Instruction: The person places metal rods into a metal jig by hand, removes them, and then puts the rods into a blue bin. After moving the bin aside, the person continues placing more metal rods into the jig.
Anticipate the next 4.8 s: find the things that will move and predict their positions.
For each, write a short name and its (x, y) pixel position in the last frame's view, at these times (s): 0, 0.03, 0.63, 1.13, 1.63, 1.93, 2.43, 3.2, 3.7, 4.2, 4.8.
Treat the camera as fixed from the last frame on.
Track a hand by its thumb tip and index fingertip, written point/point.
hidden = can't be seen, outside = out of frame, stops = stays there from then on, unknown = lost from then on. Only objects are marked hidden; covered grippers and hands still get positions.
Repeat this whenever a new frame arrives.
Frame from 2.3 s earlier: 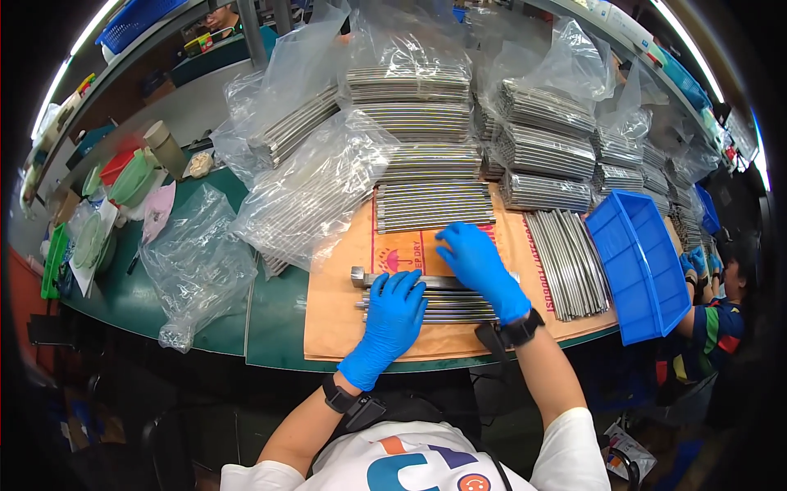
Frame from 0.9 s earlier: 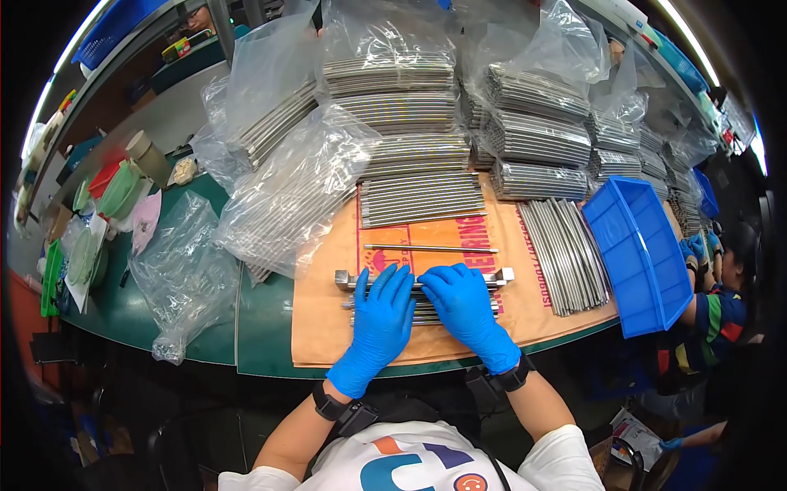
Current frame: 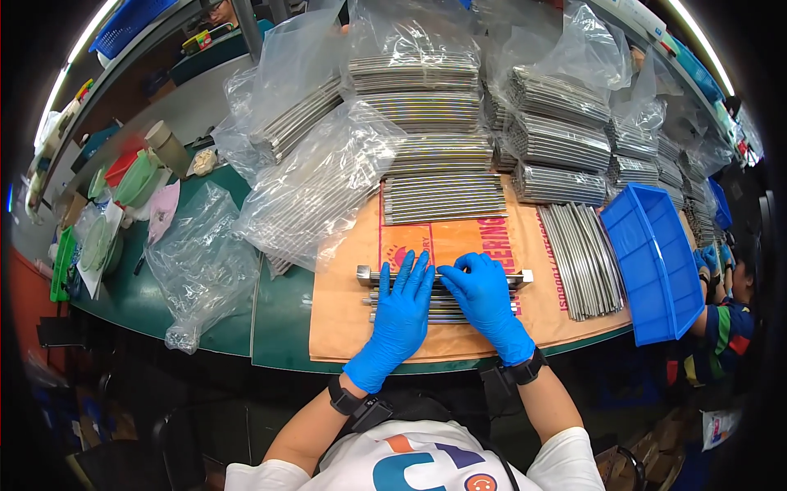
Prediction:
metal rod: hidden hidden hidden (448, 235) (443, 274) (442, 277) hidden hidden hidden hidden hidden
metal rod: hidden hidden hidden hidden hidden hidden (446, 214) (453, 275) (446, 277) stops
left hand: (420, 300)/(430, 266) (420, 300)/(430, 266) (428, 300)/(426, 274) (433, 300)/(433, 276) (436, 302)/(435, 269) (433, 301)/(433, 270) (433, 300)/(432, 277) (428, 306)/(433, 274) (437, 306)/(436, 272) unknown
right hand: (442, 282)/(444, 271) (442, 282)/(444, 271) (436, 283)/(440, 275) (467, 240)/(466, 235) (453, 282)/(448, 270) (448, 283)/(447, 271) (456, 222)/(461, 216) (455, 282)/(460, 281) (450, 284)/(451, 274) stops

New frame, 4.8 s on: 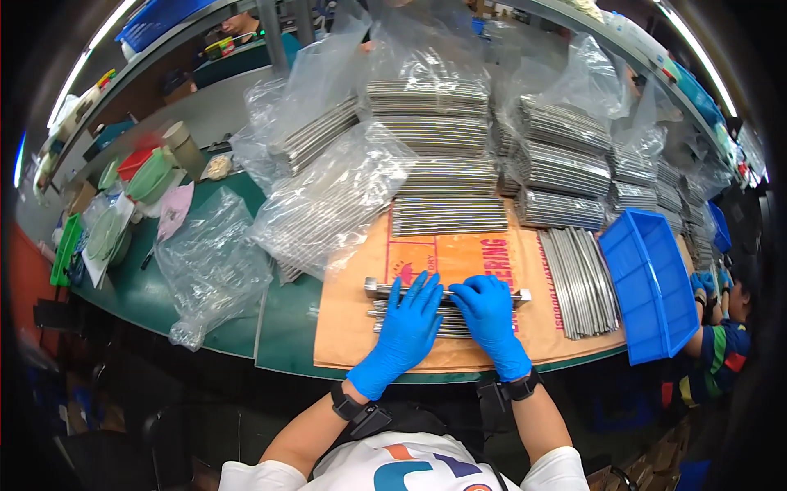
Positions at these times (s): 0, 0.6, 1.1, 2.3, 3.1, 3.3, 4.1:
metal rod: hidden hidden hidden (446, 269) (446, 295) (444, 296) hidden
right hand: (451, 299)/(451, 290) (453, 299)/(452, 289) (449, 302)/(451, 294) (465, 272)/(464, 266) (453, 302)/(454, 293) (449, 304)/(451, 295) (471, 292)/(465, 280)

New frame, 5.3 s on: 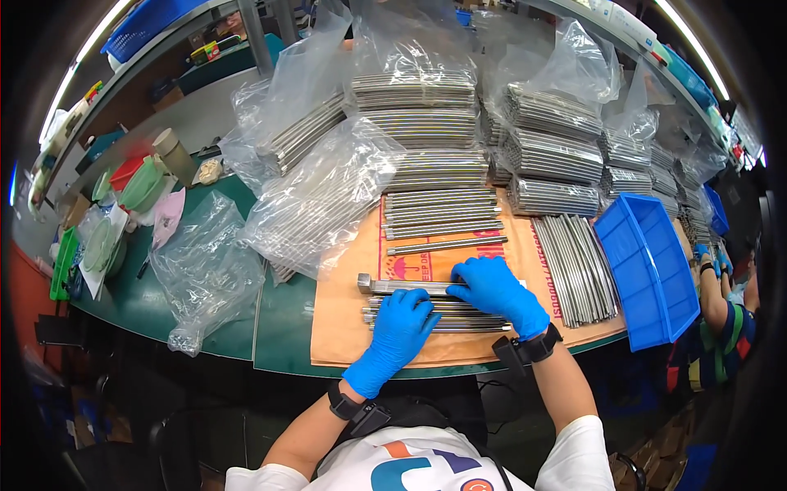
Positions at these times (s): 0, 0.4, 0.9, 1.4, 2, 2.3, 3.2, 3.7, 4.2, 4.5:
metal rod: (448, 249) (450, 277) (444, 289) (441, 291) hidden hidden hidden hidden hidden hidden
metal rod: hidden (447, 247) (447, 247) (447, 247) (453, 268) (442, 286) (438, 295) hidden hidden hidden
metal rod: hidden hidden hidden hidden hidden hidden hidden (448, 252) (442, 287) (438, 287)
left hand: (433, 316)/(429, 306) (438, 319)/(438, 296) (435, 312)/(429, 280) (429, 310)/(426, 295) (437, 314)/(435, 287) (436, 313)/(431, 280) (427, 307)/(425, 290) (432, 311)/(429, 296) (434, 310)/(430, 276) (432, 309)/(429, 276)
right hand: (452, 287)/(456, 278) (459, 286)/(457, 277) (447, 295)/(441, 282) (443, 297)/(442, 282) (463, 275)/(458, 266) (454, 291)/(448, 279) (447, 304)/(444, 296) (467, 250)/(468, 246) (450, 294)/(449, 282) (447, 293)/(446, 282)

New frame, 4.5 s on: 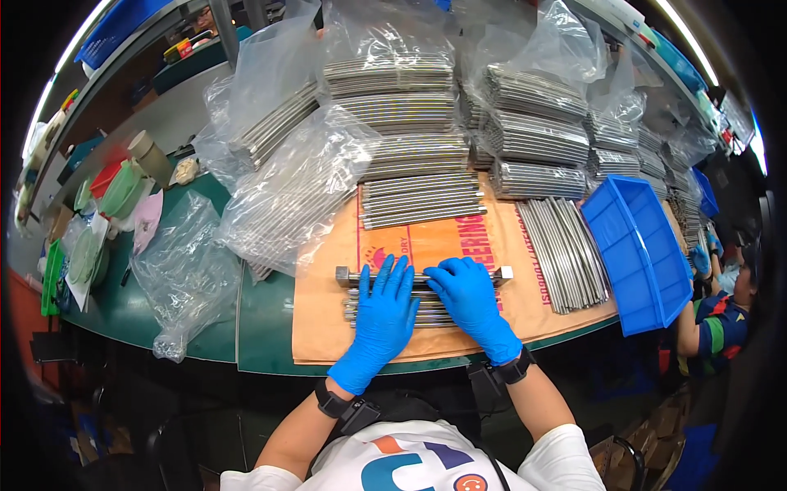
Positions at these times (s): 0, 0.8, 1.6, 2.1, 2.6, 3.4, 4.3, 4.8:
metal rod: hidden (432, 240) (427, 277) (421, 284) hidden hidden hidden hidden
metal rod: hidden (430, 237) (433, 236) (433, 236) (436, 252) (426, 278) hidden hidden
metal rod: hidden hidden hidden hidden hidden hidden (433, 234) (426, 277)
right hand: (433, 283)/(431, 272) (456, 238)/(454, 234) (434, 283)/(434, 272) (432, 287)/(430, 279) (448, 259)/(446, 247) (429, 285)/(430, 273) (456, 238)/(450, 236) (435, 282)/(436, 272)

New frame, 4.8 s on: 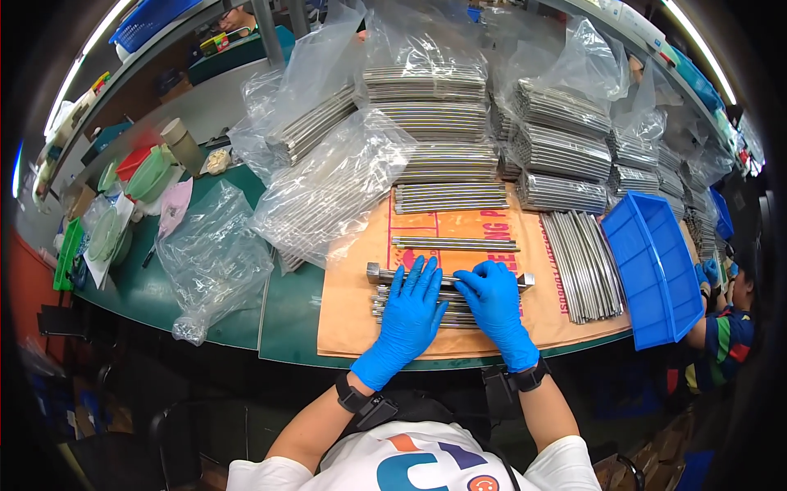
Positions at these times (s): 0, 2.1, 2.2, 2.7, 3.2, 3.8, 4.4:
metal rod: (455, 248) (450, 278) (451, 279) hidden hidden hidden hidden
metal rod: (455, 243) (455, 243) (455, 243) (455, 243) (459, 253) (451, 276) hidden
right hand: (459, 284)/(461, 275) (457, 283)/(459, 273) (455, 284)/(457, 274) (461, 270)/(460, 263) (472, 260)/(471, 254) (454, 282)/(454, 272) (468, 250)/(464, 240)

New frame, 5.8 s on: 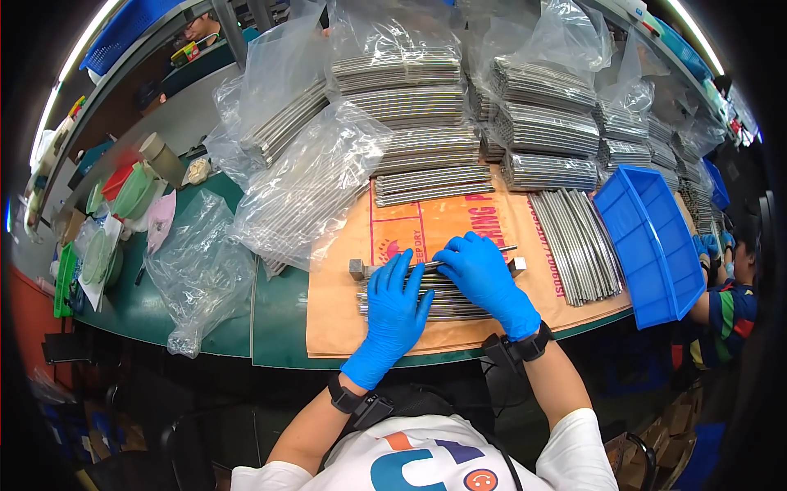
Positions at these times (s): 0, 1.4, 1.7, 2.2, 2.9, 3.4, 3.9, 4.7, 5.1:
bundle of metal rods: (438, 298) (438, 298) (438, 298) (438, 298) (438, 298) (440, 298) (440, 316) (522, 259) (595, 233)
metal rod: (443, 261) (437, 265) (437, 267) (437, 277) hidden hidden hidden hidden hidden
right hand: (440, 269)/(440, 260) (435, 271)/(440, 264) (434, 272)/(438, 263) (433, 289)/(440, 274) (456, 327)/(462, 276) (473, 319)/(458, 272) (465, 327)/(460, 304) (539, 290)/(546, 270) (597, 260)/(604, 246)

